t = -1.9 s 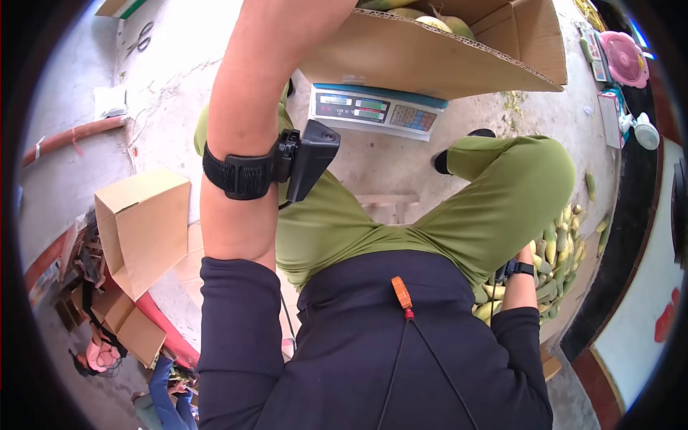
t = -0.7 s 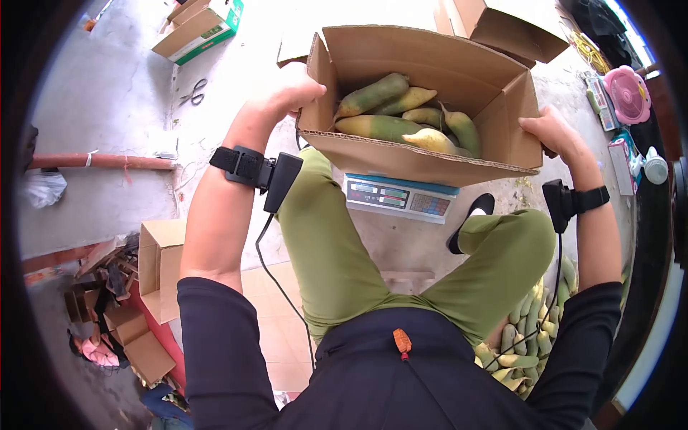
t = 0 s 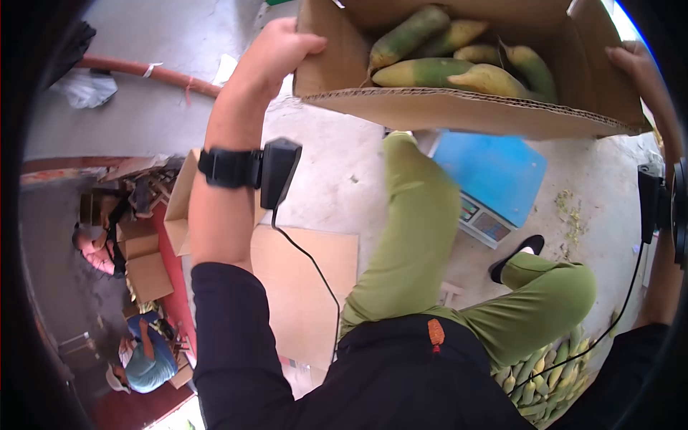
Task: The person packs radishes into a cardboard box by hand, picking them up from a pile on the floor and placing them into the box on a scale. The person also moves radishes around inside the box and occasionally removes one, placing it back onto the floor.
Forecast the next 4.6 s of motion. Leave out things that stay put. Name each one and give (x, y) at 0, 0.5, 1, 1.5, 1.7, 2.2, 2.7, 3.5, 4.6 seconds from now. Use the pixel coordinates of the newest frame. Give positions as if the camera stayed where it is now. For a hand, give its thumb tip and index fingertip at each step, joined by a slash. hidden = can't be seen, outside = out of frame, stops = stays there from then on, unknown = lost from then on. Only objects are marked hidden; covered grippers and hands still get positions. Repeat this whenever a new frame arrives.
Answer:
cardboard box filled with radishes: (468, 64) (254, 201) (277, 316) (270, 297) (270, 297) (270, 297) (270, 297) (271, 327) (291, 334)
open brown cardboard box: (183, 199) (183, 199) (183, 199) (183, 199) (183, 199) (183, 199) (183, 199) (183, 199) (215, 208)
left hand: (328, 44)/(328, 40) (197, 261)/(196, 249) (247, 349)/(243, 344) (162, 232)/(164, 213) (233, 131)/(239, 118) (363, 139)/(365, 139) (326, 228)/(324, 229) (335, 294)/(329, 287) (229, 224)/(224, 222)
right hand: (608, 47)/(606, 57) (318, 155)/(324, 157) (286, 301)/(297, 299) (456, 174)/(458, 187) (526, 181)/(524, 192) (533, 197)/(531, 208) (535, 197)/(535, 207) (523, 204)/(524, 210) (530, 210)/(532, 207)

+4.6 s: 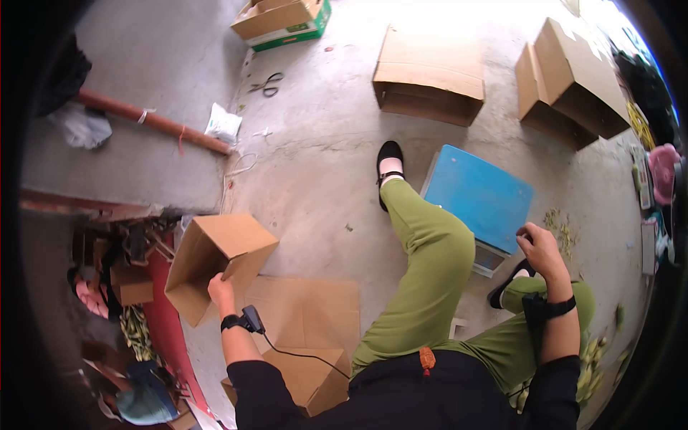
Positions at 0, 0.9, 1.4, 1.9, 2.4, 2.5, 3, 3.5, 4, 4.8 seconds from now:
open brown cardboard box: (218, 263) (470, 90) (505, 158) (506, 168) (507, 170) stops
stubby green radish: hidden hidden hidden hidden hidden hidden hidden (496, 379) (494, 378) (573, 345)
left hand: (231, 277)/(225, 275) (538, 178)/(543, 164) (558, 235)/(562, 230) (560, 247)/(563, 247) (580, 285)/(602, 278) (555, 301)/(573, 290) (490, 298)/(497, 289) (482, 299)/(487, 289) (483, 303)/(486, 295) (544, 307)/(554, 300)
right hand: (520, 239)/(522, 235) (598, 220)/(594, 214) (614, 233)/(606, 222) (604, 236)/(605, 222) (608, 239)/(615, 227) (612, 242)/(619, 230) (626, 302)/(627, 296) (497, 387)/(495, 387) (497, 375)/(498, 372) (580, 356)/(583, 353)

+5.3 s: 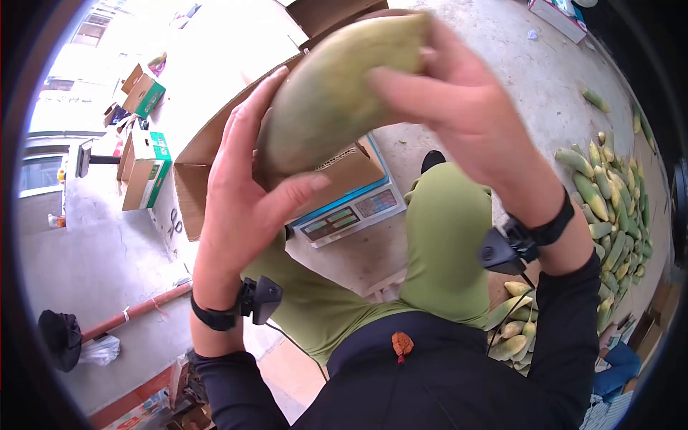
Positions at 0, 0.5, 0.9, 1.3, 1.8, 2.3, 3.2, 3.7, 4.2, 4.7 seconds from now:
stubby green radish: (339, 91) (236, 175) (270, 165) (281, 185) hidden hidden hidden hidden (281, 173) hidden
long curved green radish: hidden hidden hidden hidden (531, 311) (531, 311) (508, 305) (494, 113) (239, 140) (284, 160)
left hand: (325, 171)/(279, 81) (227, 201)/(226, 163) (251, 178)/(265, 152) (276, 189)/(287, 167) (256, 155)/(256, 130) (277, 211)/(276, 203) (266, 206)/(271, 179) (280, 202)/(275, 119) (209, 170)/(209, 150) (261, 167)/(257, 161)
right hand: (385, 77)/(364, 31) (470, 98)/(463, 90) (494, 229)/(493, 225) (499, 266)/(501, 264) (511, 288)/(512, 284) (507, 296)/(506, 295) (509, 308)/(520, 301) (534, 145)/(532, 112) (404, 72)/(397, 63) (481, 241)/(481, 239)

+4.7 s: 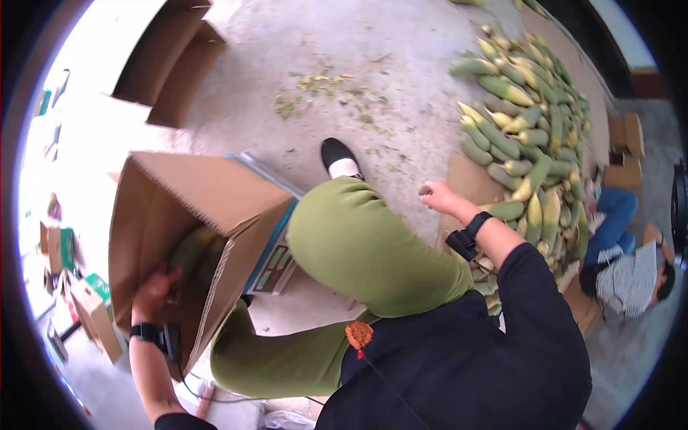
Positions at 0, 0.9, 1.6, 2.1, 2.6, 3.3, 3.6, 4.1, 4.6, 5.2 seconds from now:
green radish with yellow tip: (502, 211) (502, 211) (496, 206) (489, 111) (97, 299) (171, 259) hidden hidden hidden hidden
left hand: (179, 271)/(173, 263) (175, 370)/(153, 355) (219, 366)/(183, 346) (202, 357)/(170, 327) (158, 385)/(98, 336) (167, 281)/(158, 248) (192, 251)/(192, 229) (158, 275)/(154, 245) (157, 344)/(146, 321) (164, 335)/(163, 309)
right hand: (420, 199)/(419, 197) (492, 214)/(490, 210) (484, 211)/(483, 200) (516, 105)/(503, 95) (44, 296)/(51, 260) (423, 156)/(419, 153) (433, 191)/(432, 188) (473, 201)/(471, 202) (506, 194)/(508, 197) (528, 176)/(522, 187)

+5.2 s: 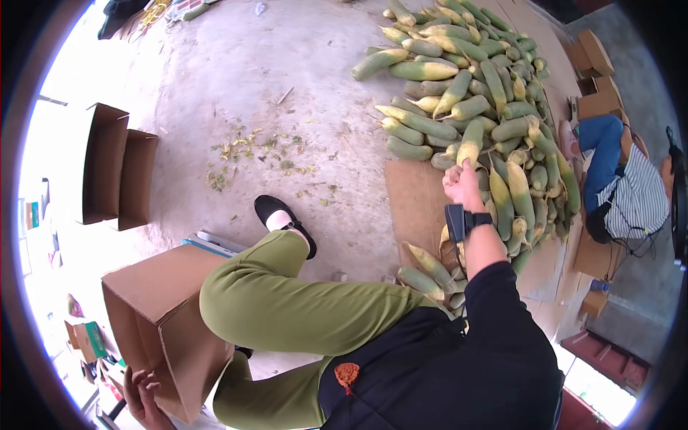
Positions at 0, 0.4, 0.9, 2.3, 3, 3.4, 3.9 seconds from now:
green and yellow radish with long root: (471, 143) (273, 114) (101, 406) hidden hidden hidden (158, 330)
slender green radish: (430, 267) (430, 267) (430, 267) (430, 267) (424, 259) (418, 226) (164, 192)
left hand: (139, 384)/(138, 370) (145, 375)/(123, 344) (121, 404)/(119, 385) (125, 369)/(117, 355) (167, 405)/(154, 389) (163, 408)/(150, 392) (146, 403)/(126, 386)
right hand: (468, 158)/(463, 173) (313, 166)/(291, 188) (150, 404)/(158, 402) (426, 234)/(428, 229) (415, 262)/(417, 248) (409, 204)/(416, 189) (192, 99)/(190, 105)

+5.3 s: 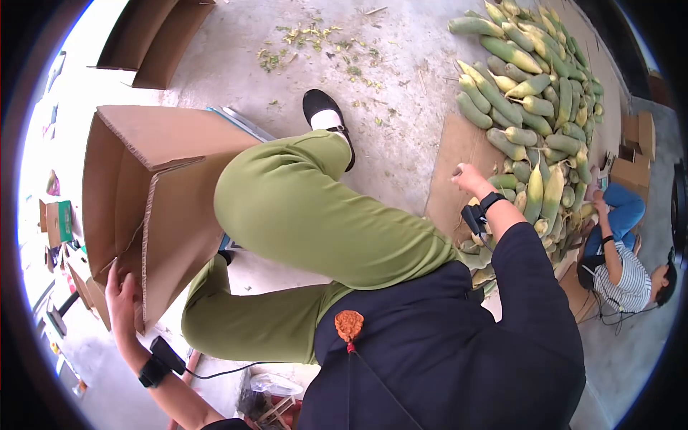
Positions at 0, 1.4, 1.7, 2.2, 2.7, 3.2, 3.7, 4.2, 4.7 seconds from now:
thick green radish with pale tip: hidden (452, 226) (459, 124) (115, 137) (112, 247) (149, 246) (147, 245) (145, 244) (142, 242)
small green and yellow radish: hidden hidden hidden hidden hidden hidden hidden (495, 230) (495, 175)
left hand: (129, 277)/(121, 260) (119, 317)/(112, 302) (119, 314)/(109, 296) (99, 304)/(54, 289) (123, 295)/(102, 269) (149, 270)/(139, 247) (116, 282)/(107, 267) (132, 305)/(122, 290) (127, 311)/(115, 296)
right hand: (451, 180)/(453, 175) (454, 224)/(449, 214) (483, 129)/(484, 108) (89, 83)/(123, 17) (64, 136)/(75, 111) (449, 130)/(449, 127) (497, 206)/(502, 194) (488, 227)/(484, 227) (499, 154)/(496, 157)

